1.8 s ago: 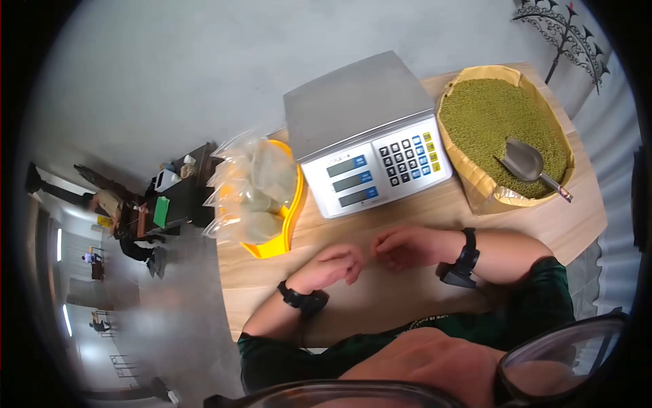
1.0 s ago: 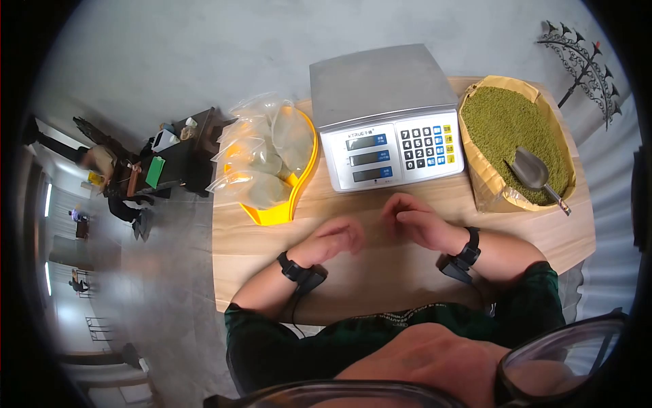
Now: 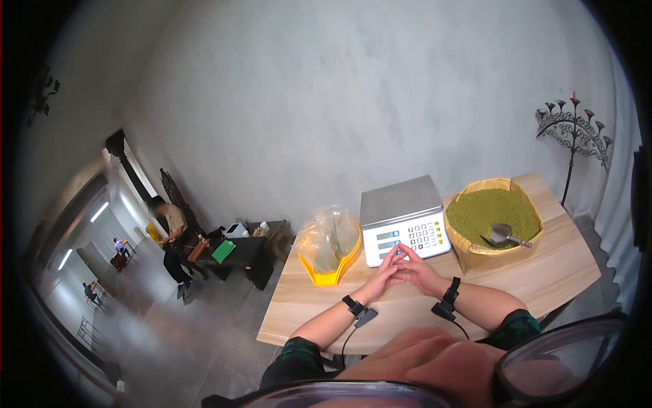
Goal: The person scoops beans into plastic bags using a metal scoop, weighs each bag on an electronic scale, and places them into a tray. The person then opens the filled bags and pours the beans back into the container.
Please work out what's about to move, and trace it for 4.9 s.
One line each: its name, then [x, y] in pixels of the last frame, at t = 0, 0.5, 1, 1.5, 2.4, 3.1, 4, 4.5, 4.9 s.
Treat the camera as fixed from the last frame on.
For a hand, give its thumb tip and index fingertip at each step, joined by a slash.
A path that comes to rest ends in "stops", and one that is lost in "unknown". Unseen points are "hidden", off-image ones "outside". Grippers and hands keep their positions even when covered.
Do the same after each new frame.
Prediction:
clear plastic zip bag: [343, 231] [343, 231] [343, 231] [348, 232] [400, 222] [509, 162] [502, 208] stops
left hand: [396, 265]/[398, 248] [392, 262]/[401, 257] [395, 266]/[399, 266] [346, 224]/[335, 222] [390, 205]/[392, 210] [419, 273]/[422, 280] stops
right hand: [402, 263]/[398, 247] [408, 258]/[402, 254] [407, 259]/[401, 260] [405, 262]/[401, 263] [423, 229]/[405, 229] [525, 159]/[521, 158] [504, 190]/[512, 179] [513, 172]/[513, 169] [510, 186]/[514, 182]

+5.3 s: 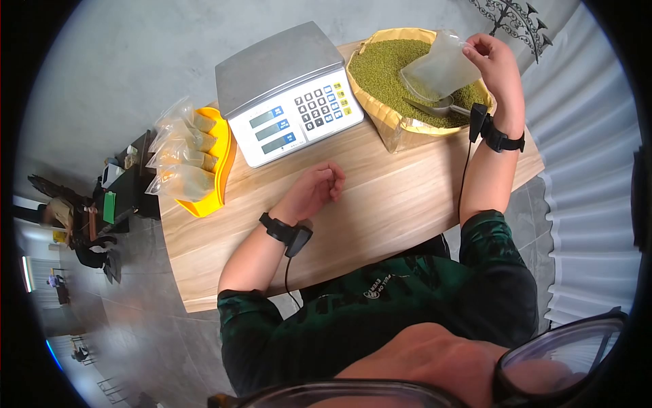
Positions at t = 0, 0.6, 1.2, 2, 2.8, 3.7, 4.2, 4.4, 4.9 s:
clear plastic zip bag: [440, 67] [439, 69] [425, 77] [425, 77] [437, 41] [166, 265] [213, 260] stops
clear plastic zip bag: [181, 182] [181, 182] [181, 182] [181, 182] [181, 182] [181, 182] [181, 182] [185, 180] [205, 176]
left hand: [330, 171]/[339, 177] [329, 170]/[340, 176] [330, 173]/[338, 177] [330, 172]/[338, 177] [334, 174]/[347, 169] [189, 276]/[173, 252] [173, 203]/[155, 182] [173, 186]/[169, 176] [191, 144]/[183, 146]
right hand: [464, 48]/[468, 47] [460, 42]/[461, 34] [438, 46]/[439, 45] [439, 48]/[449, 45] [472, 34]/[472, 35] [312, 185]/[306, 189] [312, 176]/[307, 186] [312, 175]/[307, 185] [303, 173]/[277, 175]

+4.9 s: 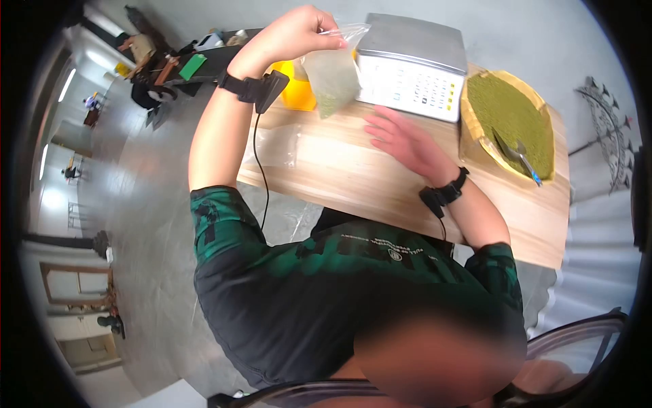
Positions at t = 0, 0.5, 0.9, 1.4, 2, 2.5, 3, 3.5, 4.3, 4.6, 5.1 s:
clear plastic zip bag: [332, 71] [482, 106] [504, 125] [534, 136] [556, 141] [538, 124] [537, 117] [540, 119] [543, 106] [547, 104] [543, 93]
left hand: [342, 44]/[332, 42] [483, 60]/[477, 72] [505, 117]/[528, 93] [492, 78]/[496, 69] [417, 145]/[422, 152] [412, 135]/[418, 145] [412, 139]/[420, 147] [412, 139]/[420, 147] [412, 140]/[418, 149] [412, 141]/[418, 149] [431, 162]/[443, 156]
right hand: [400, 118]/[376, 111] [501, 130]/[473, 107] [526, 153]/[505, 133] [561, 160]/[543, 145] [581, 152]/[574, 149] [556, 105]/[555, 106] [541, 86]/[553, 87] [551, 113]/[555, 102] [565, 98]/[566, 96] [565, 96]/[565, 89] [573, 107]/[572, 96]

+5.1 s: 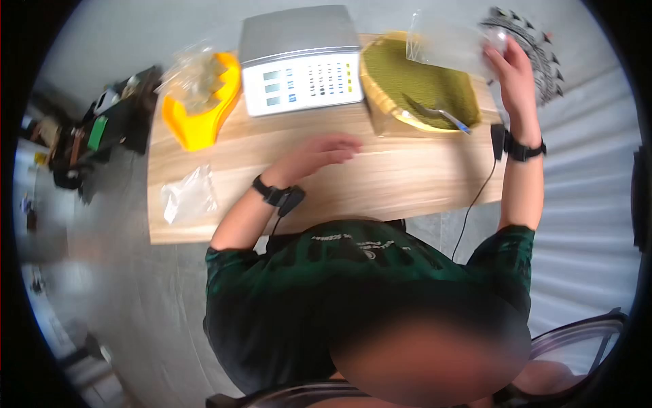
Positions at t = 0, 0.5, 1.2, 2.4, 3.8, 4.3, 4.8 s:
clear plastic zip bag: [450, 44] [267, 157] [188, 192] stops
clear plastic zip bag: [189, 90] [189, 90] [189, 90] [234, 91] [451, 79] [439, 69] [442, 69]
left hand: [348, 156]/[359, 143] [229, 163]/[246, 140] [206, 207]/[194, 185] [224, 65]/[220, 72] [334, 140]/[341, 152] stops
right hand: [488, 49]/[484, 37] [308, 142]/[304, 143] [308, 134]/[320, 143] [314, 118]/[289, 124] [472, 59]/[468, 60] [437, 30]/[442, 31] [455, 52]/[458, 47]

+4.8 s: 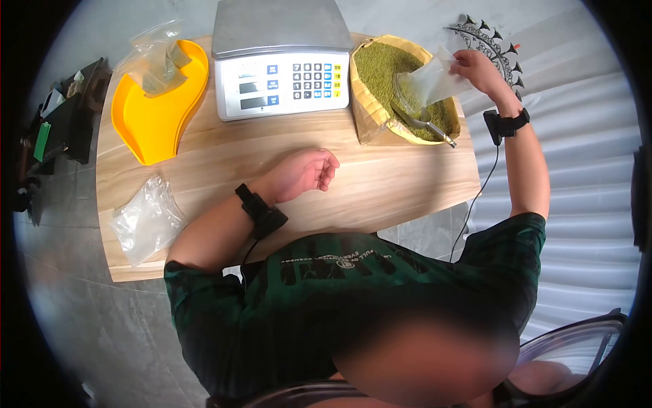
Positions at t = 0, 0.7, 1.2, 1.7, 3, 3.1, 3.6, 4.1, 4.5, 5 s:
clear plastic zip bag: [431, 81] [448, 71] [442, 74] [460, 69] [128, 216] [147, 214] stops
clear plastic zip bag: [152, 70] [152, 70] [152, 70] [152, 70] [152, 70] [152, 70] [152, 70] [162, 69] [293, 87] [381, 80]
left hand: [324, 152]/[334, 168] [325, 154]/[334, 167] [325, 155]/[333, 168] [340, 169]/[348, 167] [137, 248]/[120, 221] [163, 242]/[142, 219] [131, 105]/[126, 83] [155, 54]/[145, 58] [280, 66]/[279, 77] [326, 144]/[348, 133]
right hand: [452, 68]/[452, 62] [473, 51]/[475, 44] [463, 55]/[466, 50] [493, 83]/[492, 79] [313, 155]/[305, 168] [315, 154]/[306, 168] [315, 157]/[306, 167] [316, 157]/[308, 167] [328, 133]/[295, 133] [414, 98]/[388, 85]

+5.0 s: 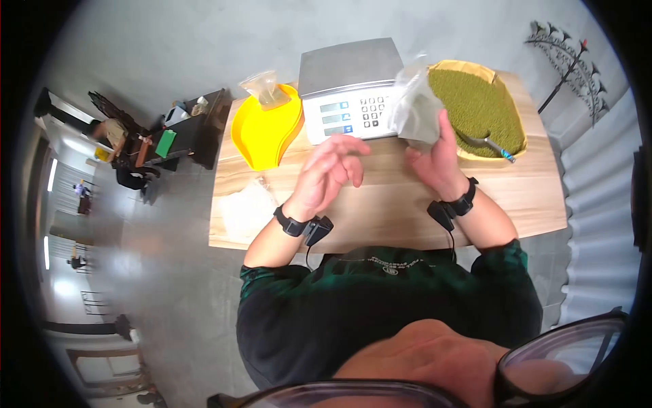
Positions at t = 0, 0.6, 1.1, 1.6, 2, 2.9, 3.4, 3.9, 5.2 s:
clear plastic zip bag: [416, 102] [512, 111] [496, 103] [498, 99] [497, 96] [490, 83] [502, 87] [355, 158] [352, 191]
left hand: [336, 149]/[362, 143] [367, 159]/[380, 177] [367, 160]/[379, 178] [368, 162]/[379, 178] [367, 161]/[379, 178] [367, 162]/[379, 178] [373, 171]/[383, 182] [333, 167]/[349, 154] [328, 185]/[340, 178]
right hand: [444, 112]/[417, 105] [536, 111]/[532, 111] [498, 70]/[503, 67] [500, 76]/[509, 69] [502, 68]/[506, 71] [499, 59]/[501, 57] [520, 72]/[522, 67] [390, 154]/[386, 152] [379, 189]/[386, 197]

